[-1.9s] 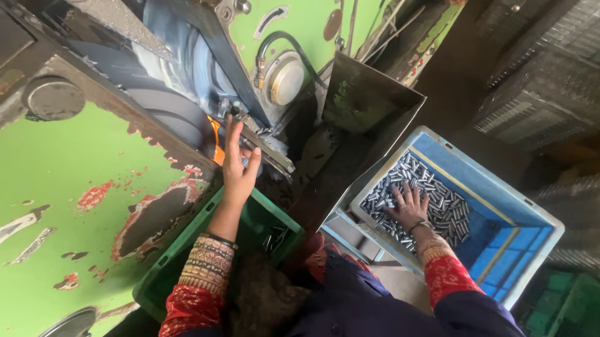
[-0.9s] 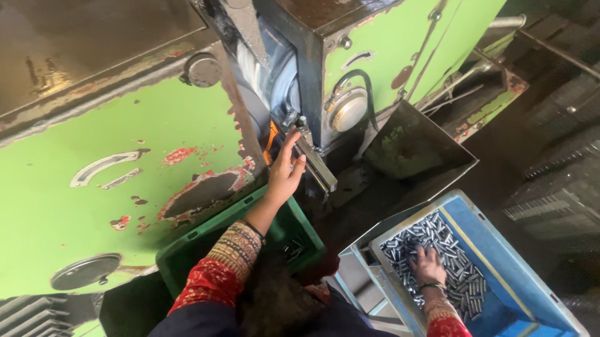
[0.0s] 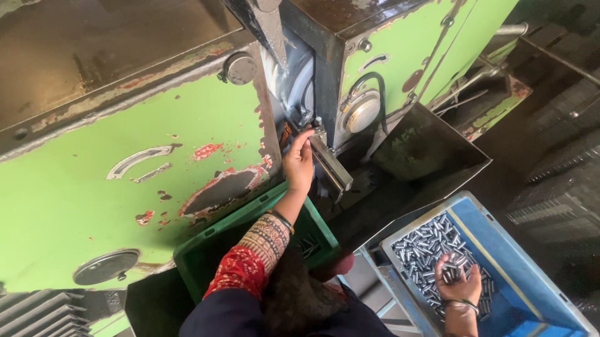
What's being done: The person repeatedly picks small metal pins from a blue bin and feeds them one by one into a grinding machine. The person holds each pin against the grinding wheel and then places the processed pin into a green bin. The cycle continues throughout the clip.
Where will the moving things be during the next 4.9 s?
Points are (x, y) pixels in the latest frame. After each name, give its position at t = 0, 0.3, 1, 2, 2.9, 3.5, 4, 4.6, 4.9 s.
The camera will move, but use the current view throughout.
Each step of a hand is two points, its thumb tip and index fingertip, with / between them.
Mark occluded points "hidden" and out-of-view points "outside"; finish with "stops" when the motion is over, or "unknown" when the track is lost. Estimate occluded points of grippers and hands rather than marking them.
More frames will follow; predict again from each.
handful of small metal pins: (453, 269) (448, 269) (408, 253) (350, 205) (352, 213) (351, 217) (353, 213) (355, 219) (356, 221)
left hand: (308, 141)/(311, 131) (311, 144)/(311, 132) (331, 158)/(308, 125) (342, 187)/(311, 126) (341, 176)/(314, 127) (340, 176)/(313, 126) (338, 175)/(315, 127) (341, 178)/(315, 128) (337, 168)/(315, 128)
right hand: (474, 259)/(457, 249) (461, 256)/(450, 247) (417, 243)/(405, 234) (356, 191)/(351, 189) (353, 200)/(349, 193) (361, 203)/(350, 199) (353, 202)/(350, 190) (355, 211)/(352, 200) (356, 204)/(352, 198)

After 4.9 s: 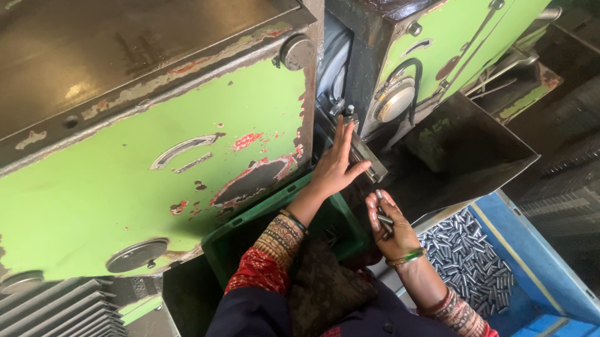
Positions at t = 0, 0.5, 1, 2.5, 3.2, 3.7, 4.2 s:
handful of small metal pins: (384, 217) (378, 207) (384, 215) (377, 204) (382, 212) (370, 213) (377, 199)
left hand: (370, 163)/(348, 120) (375, 182)/(348, 120) (372, 169)/(349, 120) (372, 178)/(350, 121) (369, 164)/(351, 121) (374, 175)/(351, 121) (371, 171)/(351, 122)
right hand: (386, 200)/(381, 194) (390, 189)/(382, 193) (384, 202)/(379, 186) (386, 184)/(380, 187) (386, 191)/(383, 186) (378, 211)/(367, 199) (388, 188)/(383, 188)

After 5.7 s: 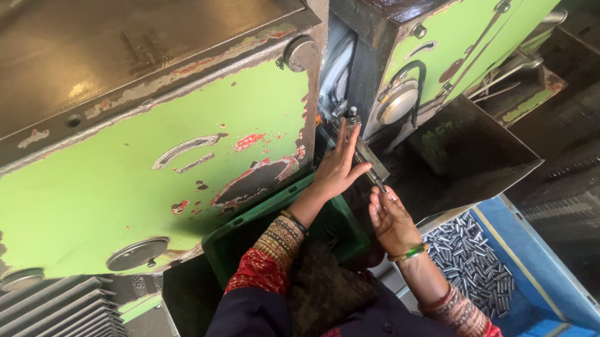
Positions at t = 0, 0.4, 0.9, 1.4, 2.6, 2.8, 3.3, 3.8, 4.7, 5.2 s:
handful of small metal pins: hidden hidden hidden hidden hidden hidden hidden (459, 267) (515, 268) (473, 267)
left hand: (371, 165)/(355, 123) (376, 183)/(356, 123) (374, 183)/(354, 121) (362, 172)/(347, 120) (349, 153)/(342, 123) (347, 150)/(342, 123) (342, 144)/(340, 124) (337, 136)/(339, 124) (332, 135)/(336, 126) (338, 140)/(337, 126)
right hand: (388, 195)/(384, 188) (384, 186)/(384, 187) (460, 229)/(439, 231) (436, 251)/(464, 231) (428, 264)/(437, 245) (436, 258)/(447, 243) (445, 256)/(453, 246) (440, 265)/(451, 247) (528, 249)/(517, 251) (485, 256)/(482, 248)

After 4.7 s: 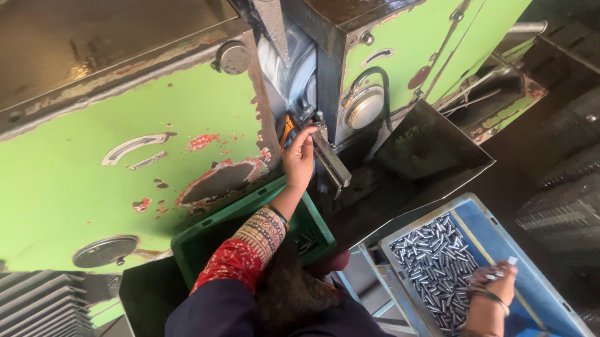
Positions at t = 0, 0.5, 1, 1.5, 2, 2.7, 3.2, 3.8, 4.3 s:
handful of small metal pins: (497, 271) (457, 272) (444, 259) (343, 205) (350, 212) (351, 209) (345, 208) (356, 221) (352, 222)
left hand: (310, 138)/(313, 130) (315, 143)/(314, 130) (326, 152)/(315, 127) (339, 185)/(311, 124) (331, 157)/(314, 123) (341, 183)/(314, 125) (341, 184)/(314, 125) (335, 169)/(314, 125) (341, 181)/(318, 125)
right hand: (509, 252)/(498, 254) (470, 260)/(466, 253) (454, 245)/(444, 244) (354, 184)/(339, 193) (356, 195)/(346, 190) (362, 188)/(355, 189) (348, 190)/(347, 177) (361, 208)/(354, 196) (358, 202)/(351, 202)

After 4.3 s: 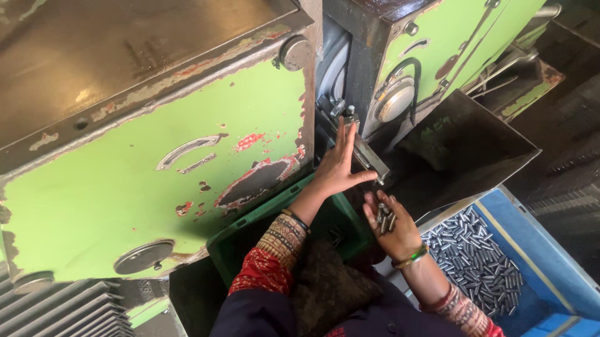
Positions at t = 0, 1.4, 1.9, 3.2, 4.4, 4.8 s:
left hand: (376, 176)/(351, 120) (368, 161)/(351, 122) (374, 179)/(350, 122) (372, 168)/(351, 123) (371, 173)/(351, 123) (370, 168)/(353, 123)
right hand: (390, 197)/(383, 197) (385, 200)/(381, 197) (382, 189)/(379, 187) (383, 203)/(378, 191) (390, 197)/(381, 201) (387, 185)/(384, 186)

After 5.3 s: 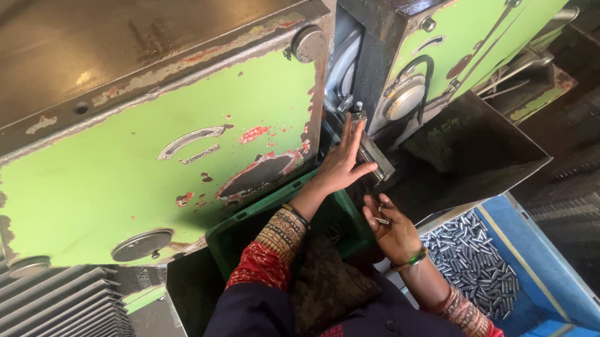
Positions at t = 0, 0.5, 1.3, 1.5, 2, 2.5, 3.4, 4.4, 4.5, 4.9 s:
handful of small metal pins: (382, 215) (385, 202) (387, 204) (385, 206) (378, 195) (380, 179) hidden hidden hidden hidden
left hand: (376, 166)/(359, 119) (374, 162)/(360, 118) (376, 162)/(358, 118) (379, 178)/(359, 119) (376, 165)/(357, 118) (376, 166)/(358, 118) (367, 165)/(351, 112) (358, 152)/(345, 111) (358, 151)/(346, 112) (356, 144)/(345, 110)
right hand: (384, 206)/(381, 197) (394, 186)/(390, 187) (394, 191)/(388, 186) (391, 185)/(386, 184) (387, 201)/(378, 191) (387, 184)/(385, 183) (450, 246)/(456, 237) (422, 257)/(436, 231) (423, 256)/(444, 228) (426, 257)/(436, 237)

